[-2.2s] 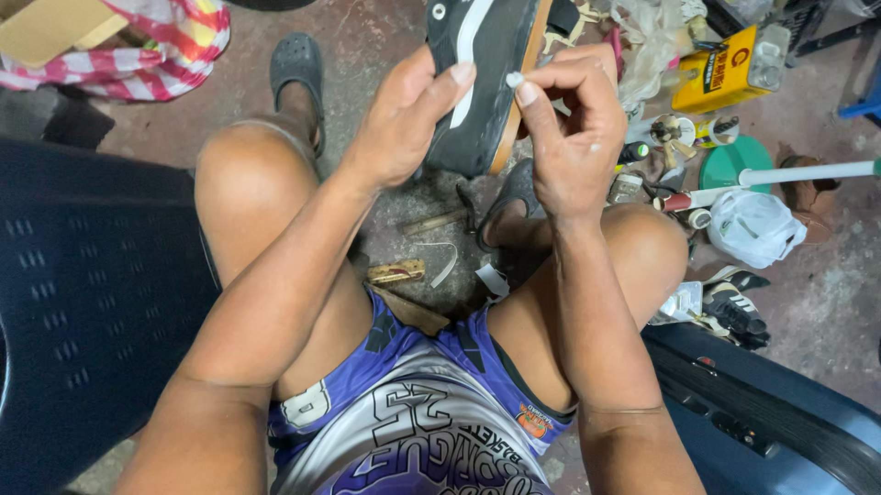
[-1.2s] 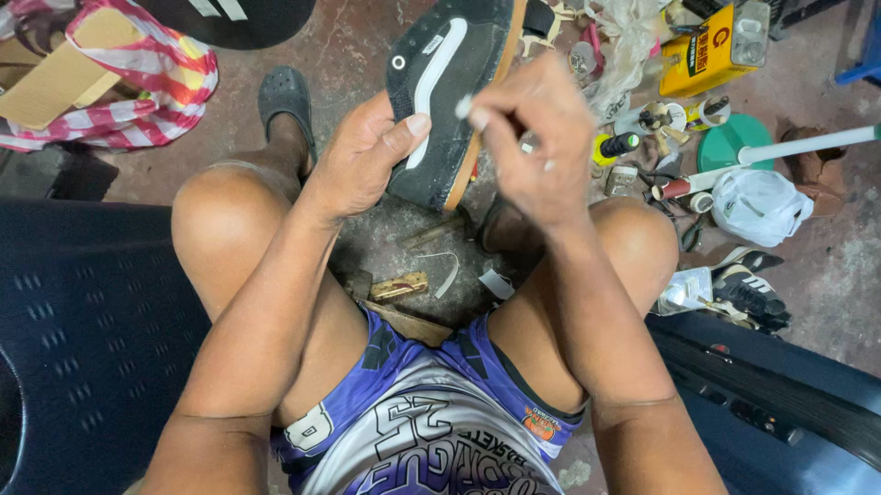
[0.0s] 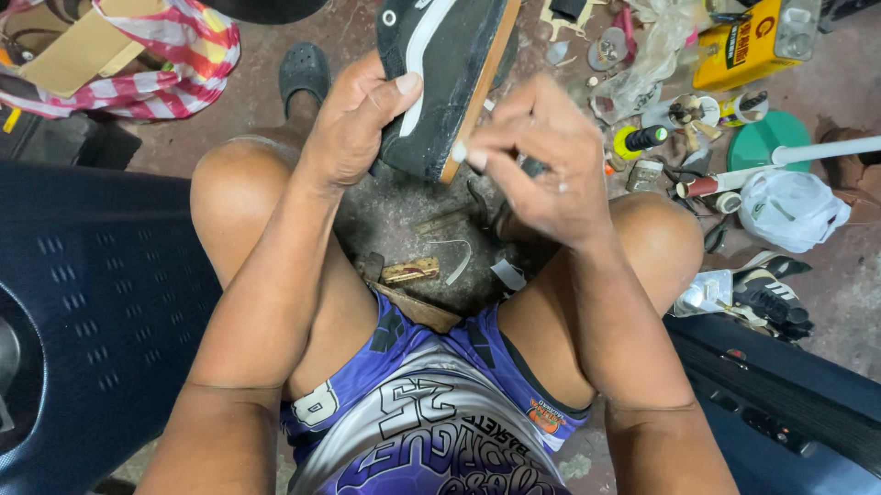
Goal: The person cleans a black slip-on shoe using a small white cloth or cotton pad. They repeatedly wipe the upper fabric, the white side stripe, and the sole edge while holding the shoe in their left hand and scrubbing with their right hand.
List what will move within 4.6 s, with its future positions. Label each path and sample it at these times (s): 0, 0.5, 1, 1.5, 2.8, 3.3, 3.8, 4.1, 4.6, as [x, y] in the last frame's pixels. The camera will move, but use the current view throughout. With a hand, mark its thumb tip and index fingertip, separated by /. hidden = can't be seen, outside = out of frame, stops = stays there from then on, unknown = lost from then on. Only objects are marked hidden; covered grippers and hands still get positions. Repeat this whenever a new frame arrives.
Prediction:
black sneaker with white stripe: [446, 69] [453, 82] [450, 81] [445, 76] [506, 83] [522, 108] [508, 111] [501, 117] [486, 112]
small white cloth wad: [460, 151] [474, 83] [456, 117] [438, 148] [632, 33] [629, 35] [591, 37] [575, 38] [566, 37]
left hand: [411, 84]/[442, 63] [422, 97]/[452, 79] [424, 83]/[450, 76] [423, 77]/[447, 63] [498, 141]/[496, 86] [508, 130]/[508, 103] [495, 133]/[500, 106] [491, 141]/[495, 88] [473, 132]/[479, 98]
right hand: [479, 151]/[479, 143] [491, 91]/[493, 82] [467, 117]/[467, 114] [451, 149]/[452, 142] [633, 46]/[634, 33] [631, 42]/[643, 44] [608, 44]/[611, 45] [595, 52]/[596, 49] [575, 49]/[578, 53]

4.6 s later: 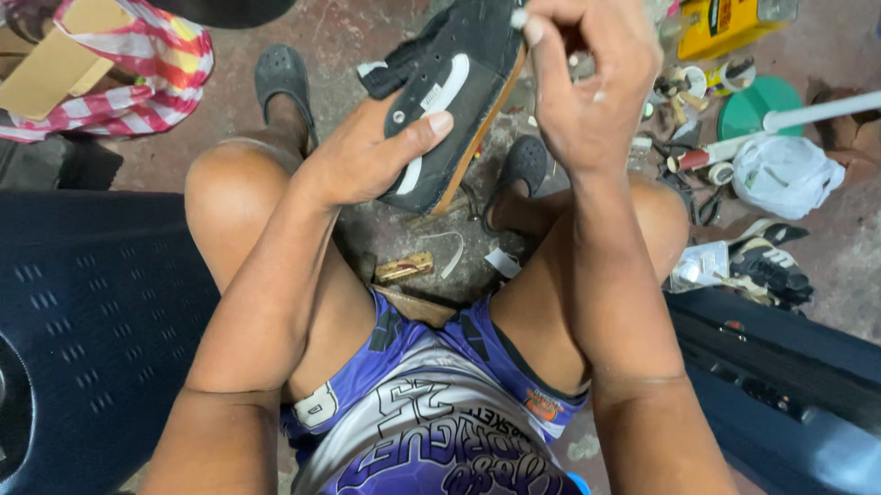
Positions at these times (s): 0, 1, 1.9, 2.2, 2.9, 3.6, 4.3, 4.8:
black sneaker with white stripe: [452, 103] [428, 81] [433, 137] [447, 157] [458, 174] [492, 141] stops
small white cloth wad: [519, 18] [461, 75] [764, 133] [640, 177] [565, 192] [542, 188] [542, 188] [555, 164]
left hand: [441, 125]/[447, 89] [407, 70]/[435, 66] [419, 130]/[430, 132] [433, 164]/[435, 167] [432, 206]/[433, 197] [529, 190]/[536, 174] [535, 200]/[543, 178] [493, 153]/[484, 141]
right hand: [530, 29]/[533, 33] [475, 79]/[472, 72] [767, 153]/[756, 155] [643, 178]/[641, 177] [564, 189]/[566, 179] [551, 188]/[553, 185] [547, 182]/[542, 182] [556, 162]/[553, 163]

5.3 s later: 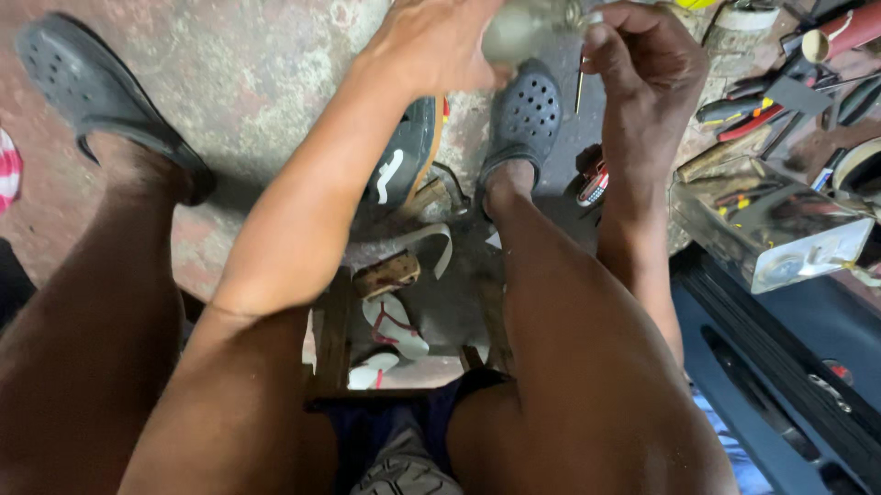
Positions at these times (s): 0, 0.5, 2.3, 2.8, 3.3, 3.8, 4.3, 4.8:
black sneaker with white stripe: [409, 148] [409, 148] [409, 148] [409, 148] [422, 195] outside outside outside
small white cloth wad: [592, 18] [574, 26] [584, 93] [637, 152] [753, 267] outside outside outside
clear glass bottle: [515, 33] [498, 57] hidden hidden hidden hidden hidden hidden
left hand: [498, 83]/outside [485, 122]/[483, 55] unknown
right hand: [590, 25]/[592, 16] [583, 30]/[581, 26] [595, 86]/[588, 86] [646, 144]/[642, 142] [752, 270]/[753, 260] outside outside outside

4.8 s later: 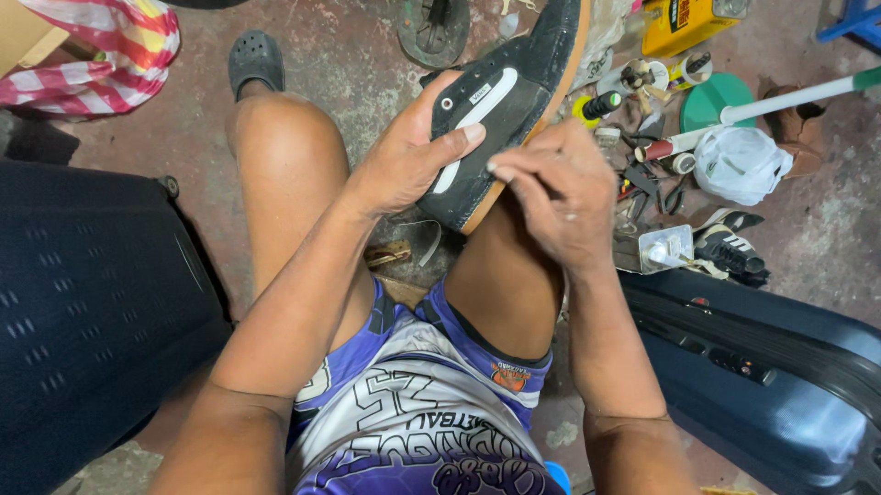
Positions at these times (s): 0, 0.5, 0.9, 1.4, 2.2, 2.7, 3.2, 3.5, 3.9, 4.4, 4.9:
black sneaker with white stripe: [502, 113] [517, 132] [521, 130] [518, 145] [515, 139] [520, 140] [507, 132] [504, 130] [500, 133] stops
small white cloth wad: [493, 166] [555, 128] [600, 102] [551, 154] [593, 121] [597, 109] [530, 156] [524, 160] [577, 103] [562, 115] [552, 137]
left hand: [479, 131]/[488, 89] [485, 153]/[499, 105] [483, 165]/[500, 127] [477, 182]/[499, 144] [492, 166]/[488, 161] [490, 177]/[480, 175] [487, 157]/[483, 154] [483, 150]/[484, 148] [473, 152]/[476, 150] [475, 165]/[469, 165] [475, 169]/[467, 168]
right hand: [509, 154]/[507, 145] [555, 128]/[560, 127] [602, 112]/[606, 112] [569, 140]/[570, 137] [598, 122]/[600, 123] [596, 125]/[600, 120] [543, 158]/[548, 150] [538, 161]/[536, 154] [582, 114]/[585, 111] [567, 115]/[572, 113] [564, 130]/[569, 124]

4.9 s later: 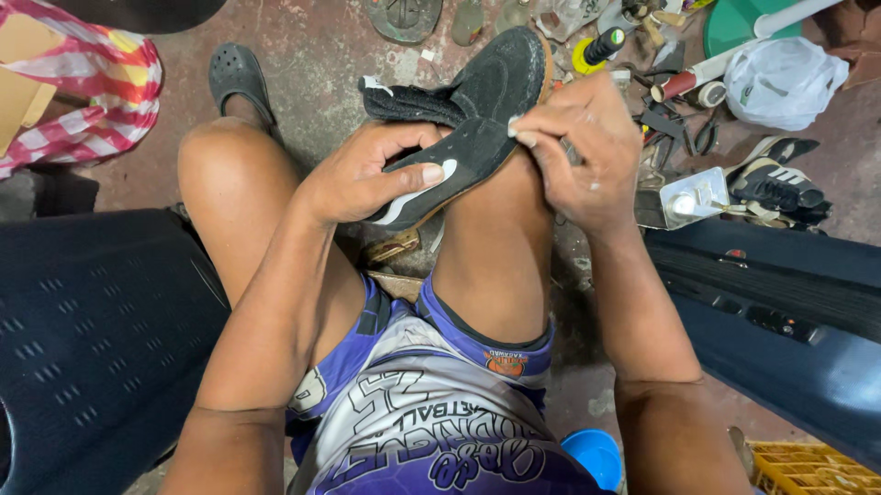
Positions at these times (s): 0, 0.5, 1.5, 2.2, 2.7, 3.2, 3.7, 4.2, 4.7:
black sneaker with white stripe: [461, 131] [463, 125] [472, 131] [478, 128] [485, 132] [474, 138] [459, 129] [413, 85] [373, 120]
small white cloth wad: [513, 125] [558, 65] [577, 39] [581, 107] [581, 67] [581, 25] [521, 121] [478, 286] outside
left hand: [439, 174]/[435, 172] [429, 166]/[437, 159] [340, 85]/[450, 106] [325, 87]/[459, 101] [324, 92]/[488, 97] [315, 102]/[468, 104] [301, 86]/[441, 96] [247, 55]/[399, 52] [236, 53]/[356, 49]
right hand: [527, 114]/[529, 107] [568, 79]/[565, 80] [592, 46]/[590, 39] [586, 111]/[596, 111] [585, 83]/[593, 89] [594, 37]/[602, 46] [529, 122]/[534, 120] [471, 224]/[483, 221] [512, 256]/[520, 267]

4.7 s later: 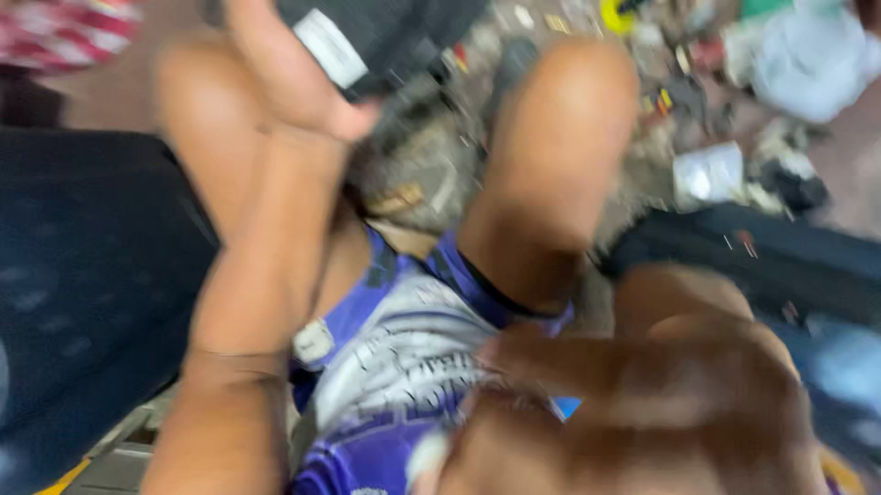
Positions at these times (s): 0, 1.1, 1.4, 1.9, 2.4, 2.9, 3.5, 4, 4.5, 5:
black sneaker with white stripe: [385, 34] [459, 49] [466, 61] [464, 60] [461, 65] [460, 56] [457, 59] [457, 70] stops
small white cloth wad: [429, 454] [529, 76] [599, 1] [565, 55] [559, 38] [517, 81] [552, 46] [569, 32] [556, 54] [546, 83]
left hand: outside outside outside/[478, 18] outside/[462, 29] outside/[474, 21] outside/[468, 13] outside/[465, 19] outside/[457, 41] outside/[449, 45] [307, 5]/[445, 50]
right hand: [541, 180]/[550, 191] [536, 68]/[545, 63] outside [577, 60]/[587, 54] [571, 39]/[579, 30] [535, 74]/[542, 73] [557, 51]/[567, 47] [584, 27]/[592, 25] [571, 59]/[581, 55] [565, 84]/[573, 83]

